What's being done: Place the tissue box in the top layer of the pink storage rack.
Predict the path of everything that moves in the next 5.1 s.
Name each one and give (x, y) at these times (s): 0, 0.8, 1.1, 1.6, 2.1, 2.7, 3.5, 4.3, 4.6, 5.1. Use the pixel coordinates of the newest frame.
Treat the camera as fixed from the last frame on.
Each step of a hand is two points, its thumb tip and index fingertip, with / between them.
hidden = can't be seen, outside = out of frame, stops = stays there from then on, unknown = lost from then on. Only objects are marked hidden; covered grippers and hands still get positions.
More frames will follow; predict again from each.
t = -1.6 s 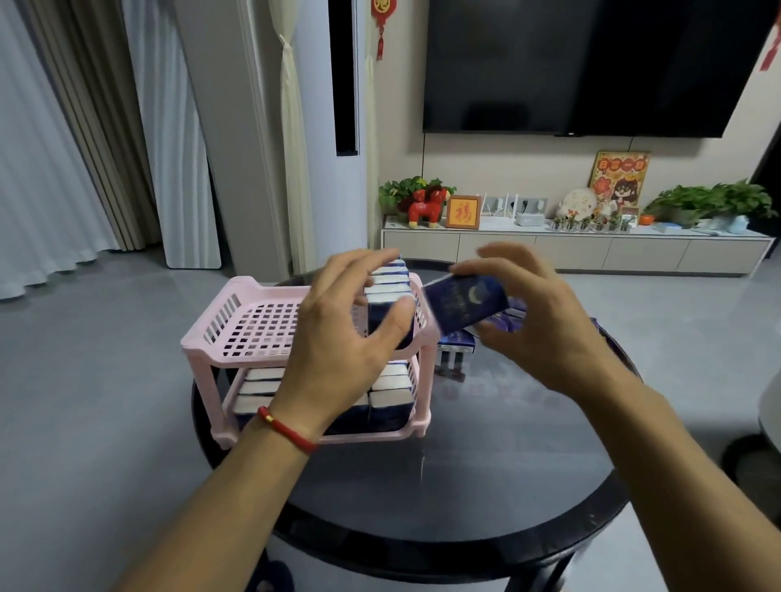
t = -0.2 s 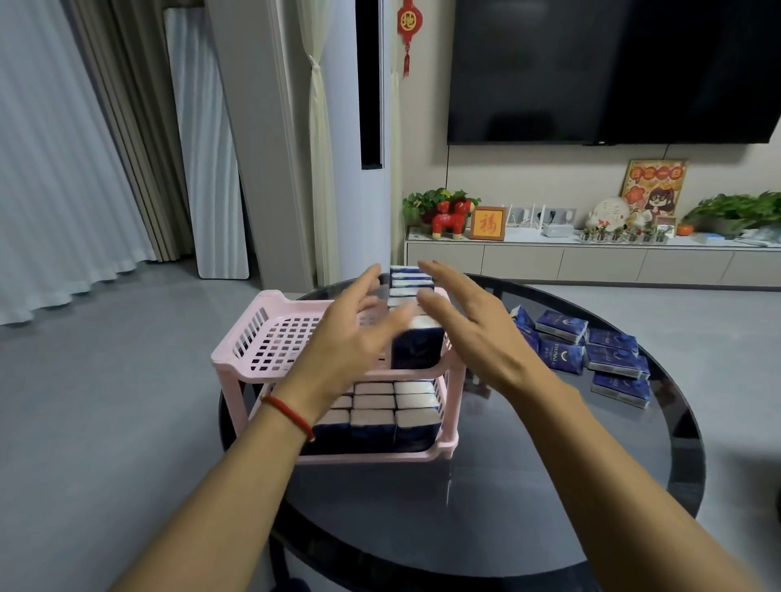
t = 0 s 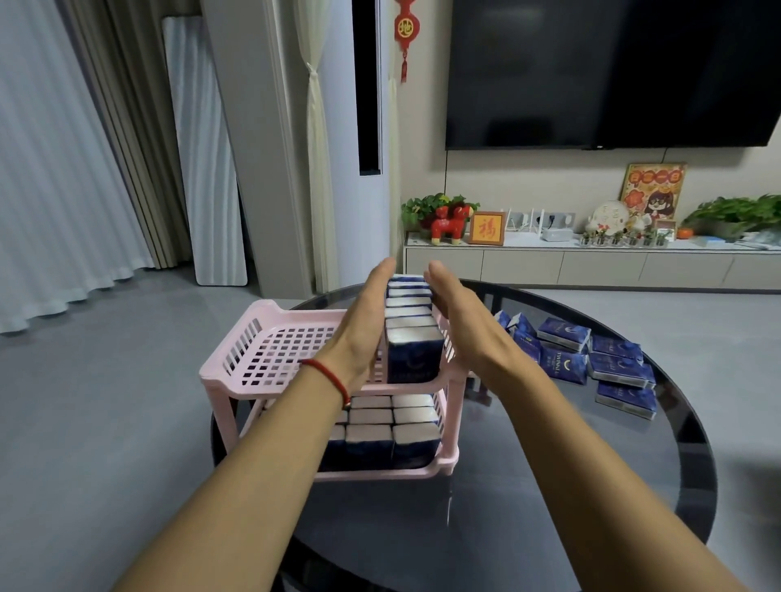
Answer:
blue pocket tissue pack: hidden hidden hidden (597, 422) (554, 440) (510, 455) (399, 385) (370, 283) stops
blue pocket tissue pack: (626, 399) (626, 399) (637, 399) (645, 426) (620, 419) (544, 503) (414, 449) (369, 312) stops
left hand: (390, 261)/(440, 304) (505, 330)/(523, 313) (565, 434)/(581, 406) (608, 427)/(608, 399) (561, 465)/(546, 420) (528, 511)/(513, 440) (411, 446)/(414, 369) (364, 319)/(372, 284) (369, 328)/(375, 280) (373, 330)/(355, 258)
right hand: (426, 261)/(413, 272) (609, 395)/(629, 356) (607, 412)/(624, 374) (600, 447)/(598, 419) (611, 435)/(616, 393) (551, 496)/(523, 422) (498, 405)/(482, 395) (498, 411)/(489, 413) (498, 421)/(491, 424) (504, 420)/(497, 421)

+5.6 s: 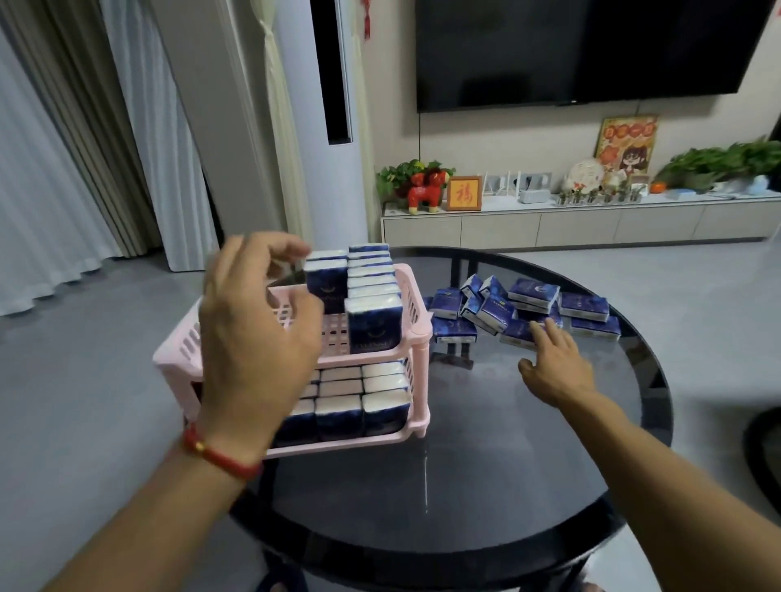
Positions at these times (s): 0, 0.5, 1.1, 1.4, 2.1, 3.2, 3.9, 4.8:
blue pocket tissue pack: (521, 333) (521, 393) (490, 423) (491, 420) (493, 408) (297, 278) (327, 271) (326, 273)
blue pocket tissue pack: (493, 315) (493, 315) (504, 317) (528, 337) (506, 450) (303, 316) (327, 302) (325, 315)
left hand: (292, 289)/(304, 253) (512, 408)/(503, 373) (492, 444)/(491, 400) (492, 431)/(488, 383) (503, 455)/(495, 407) (296, 321)/(306, 270) (334, 316)/(329, 254) (338, 389)/(358, 350)
right hand: (521, 360)/(534, 323) (532, 409)/(527, 386) (498, 336)/(514, 315) (523, 344)/(531, 329) (500, 455)/(489, 397) (457, 345)/(446, 351) (497, 372)/(488, 374) (450, 344)/(449, 341)

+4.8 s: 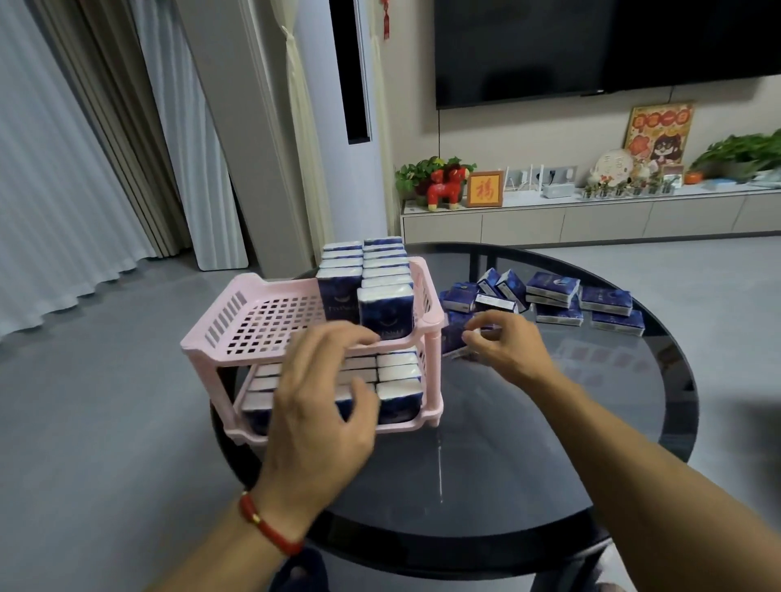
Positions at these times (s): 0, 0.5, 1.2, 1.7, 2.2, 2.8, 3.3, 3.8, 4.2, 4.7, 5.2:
blue pocket tissue pack: (458, 332) (501, 386) (467, 470) (466, 457) (421, 432) (358, 396) (314, 271) (340, 278) stops
blue pocket tissue pack: hidden (473, 326) (472, 340) (500, 433) (442, 468) (365, 451) (318, 309) (337, 312) (335, 313) (346, 289) (346, 289)
blue pocket tissue pack: (495, 304) (495, 304) (495, 304) (495, 304) (495, 304) (495, 304) (495, 304) (495, 304) (490, 313) (485, 319) (510, 368)
left hand: (351, 375)/(370, 337) (508, 406)/(485, 360) (453, 491)/(456, 414) (458, 487)/(458, 398) (430, 477)/(434, 392) (357, 455)/(359, 392) (309, 316)/(321, 262) (340, 323)/(349, 275) (334, 335)/(336, 277) (381, 442)/(414, 414) (448, 426)/(466, 404)
right hand: (465, 337)/(465, 333) (525, 374)/(517, 352) (479, 355)/(481, 325) (506, 466)/(499, 420) (430, 490)/(441, 404) (425, 408)/(416, 373) (432, 333)/(437, 306) (391, 316)/(406, 284) (478, 306)/(477, 300) (484, 339)/(493, 308) (500, 386)/(520, 351)

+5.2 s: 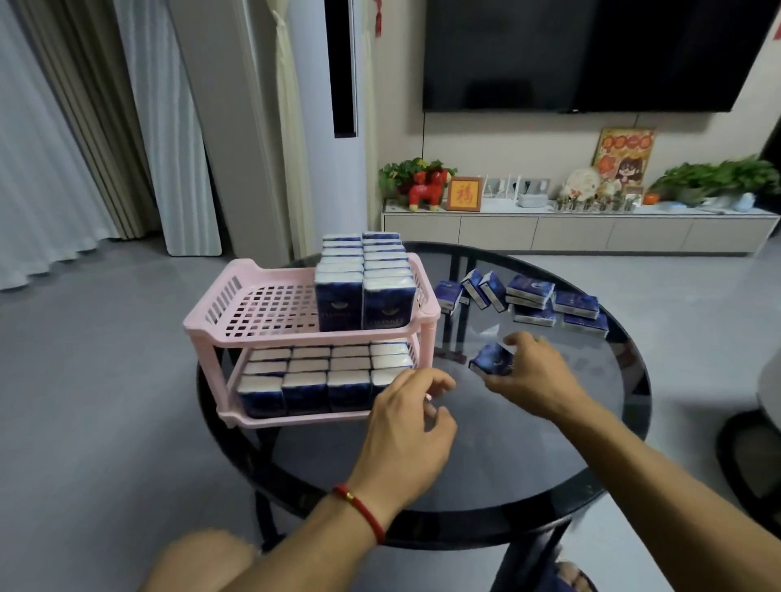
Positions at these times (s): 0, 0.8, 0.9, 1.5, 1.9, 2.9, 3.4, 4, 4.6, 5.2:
blue pocket tissue pack: (492, 360) (315, 291) (330, 297) (341, 307) stops
blue pocket tissue pack: (530, 288) (530, 288) (530, 288) (530, 288) (530, 288) (527, 285) (527, 371) (526, 378) (507, 419) (440, 413)
blue pocket tissue pack: (575, 304) (575, 304) (575, 304) (575, 304) (575, 304) (575, 304) (575, 304) (573, 305) (532, 409) (442, 440)
left hand: (441, 409)/(458, 388) (302, 289)/(317, 251) (318, 290)/(328, 252) (344, 311)/(352, 278) (353, 321)/(338, 259) (519, 396)/(511, 377) (516, 366)/(494, 330) (517, 386)/(514, 369) (520, 415)/(527, 390) (444, 464)/(444, 400)
right hand: (483, 376)/(501, 345) (415, 313)/(410, 267) (404, 311)/(400, 263) (401, 305)/(390, 272) (447, 295)/(450, 253) (528, 297)/(540, 269) (535, 392)/(518, 354) (578, 318)/(580, 290) (545, 423)/(508, 383) (456, 445)/(438, 396)

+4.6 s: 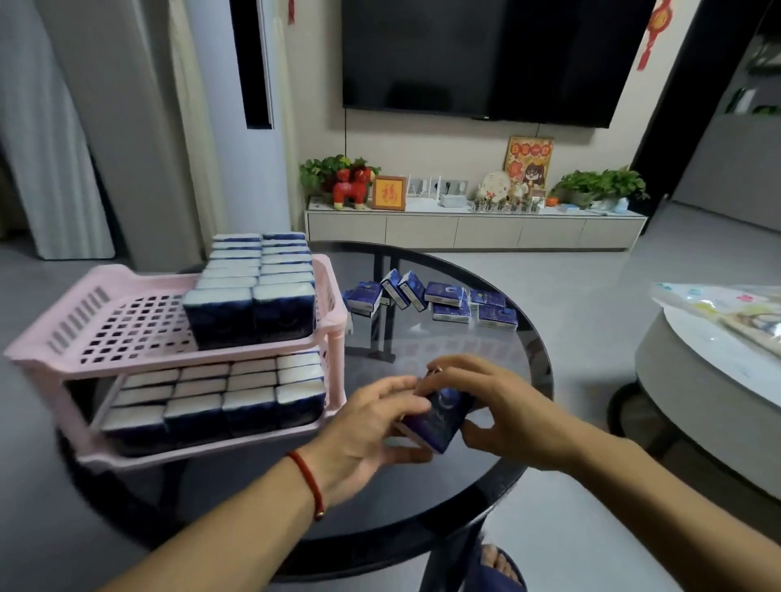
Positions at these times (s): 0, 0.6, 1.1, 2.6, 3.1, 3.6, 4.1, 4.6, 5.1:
blue pocket tissue pack: (417, 427) (346, 431) (19, 245) (183, 248) (190, 240) (183, 243) (184, 257) stops
blue pocket tissue pack: (442, 413) (348, 464) (38, 304) (181, 276) (184, 272) (178, 275) (178, 278) (165, 325) (165, 325)
left hand: (429, 421)/(438, 393) (352, 484)/(352, 414) (71, 327)/(72, 248) (196, 302)/(167, 214) (185, 284)/(190, 234) (190, 289)/(174, 214) (186, 293)/(170, 217) (144, 302)/(153, 243) (325, 486)/(362, 454)
right hand: (455, 426)/(418, 389) (366, 462)/(345, 410) (300, 388)/(280, 366) (330, 389)/(300, 375) (330, 386)/(305, 371) (327, 388)/(301, 378) (331, 389)/(305, 375) (384, 359)/(373, 351) (336, 345)/(312, 313)

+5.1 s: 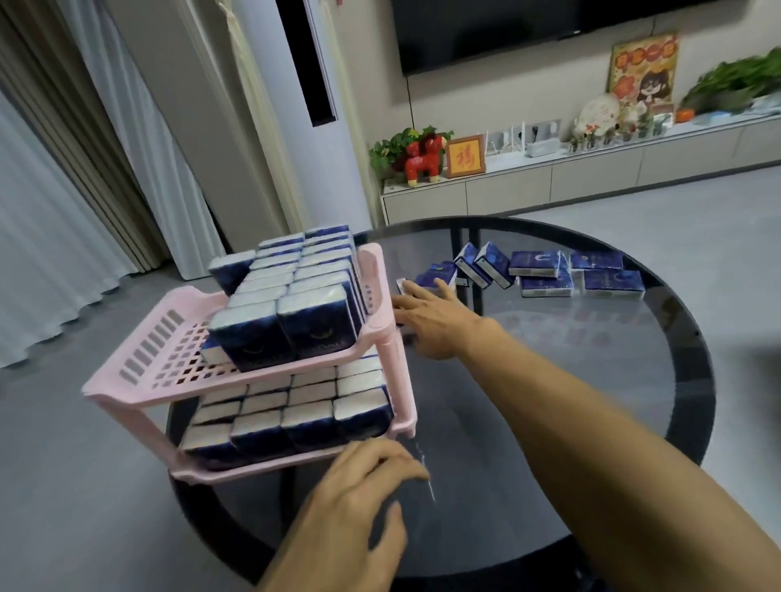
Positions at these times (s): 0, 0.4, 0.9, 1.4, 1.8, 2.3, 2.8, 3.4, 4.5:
blue pocket tissue pack: (214, 350) (214, 350) (214, 350) (214, 350) (214, 350) (214, 350) (219, 328) (235, 289) hidden
blue pocket tissue pack: hidden (455, 341) (503, 391) (508, 443) (482, 443) (391, 473) (310, 443) (307, 438) (172, 205)
blue pocket tissue pack: hidden (470, 307) (556, 390) (552, 391) (517, 479) (403, 525) (323, 500) (318, 496) (180, 269)
left hand: (397, 516)/(434, 483) (456, 493)/(488, 461) (513, 413)/(495, 379) (503, 456)/(477, 405) (496, 484)/(472, 389) (394, 539)/(376, 428) (220, 346)/(230, 309) (217, 257)/(211, 245) (244, 298)/(240, 250)
right hand: (411, 339)/(382, 307) (475, 359)/(451, 333) (576, 398)/(552, 359) (564, 405)/(546, 361) (512, 465)/(514, 441) (403, 523)/(385, 459) (322, 498)/(323, 444) (324, 489)/(316, 450) (177, 246)/(194, 229)

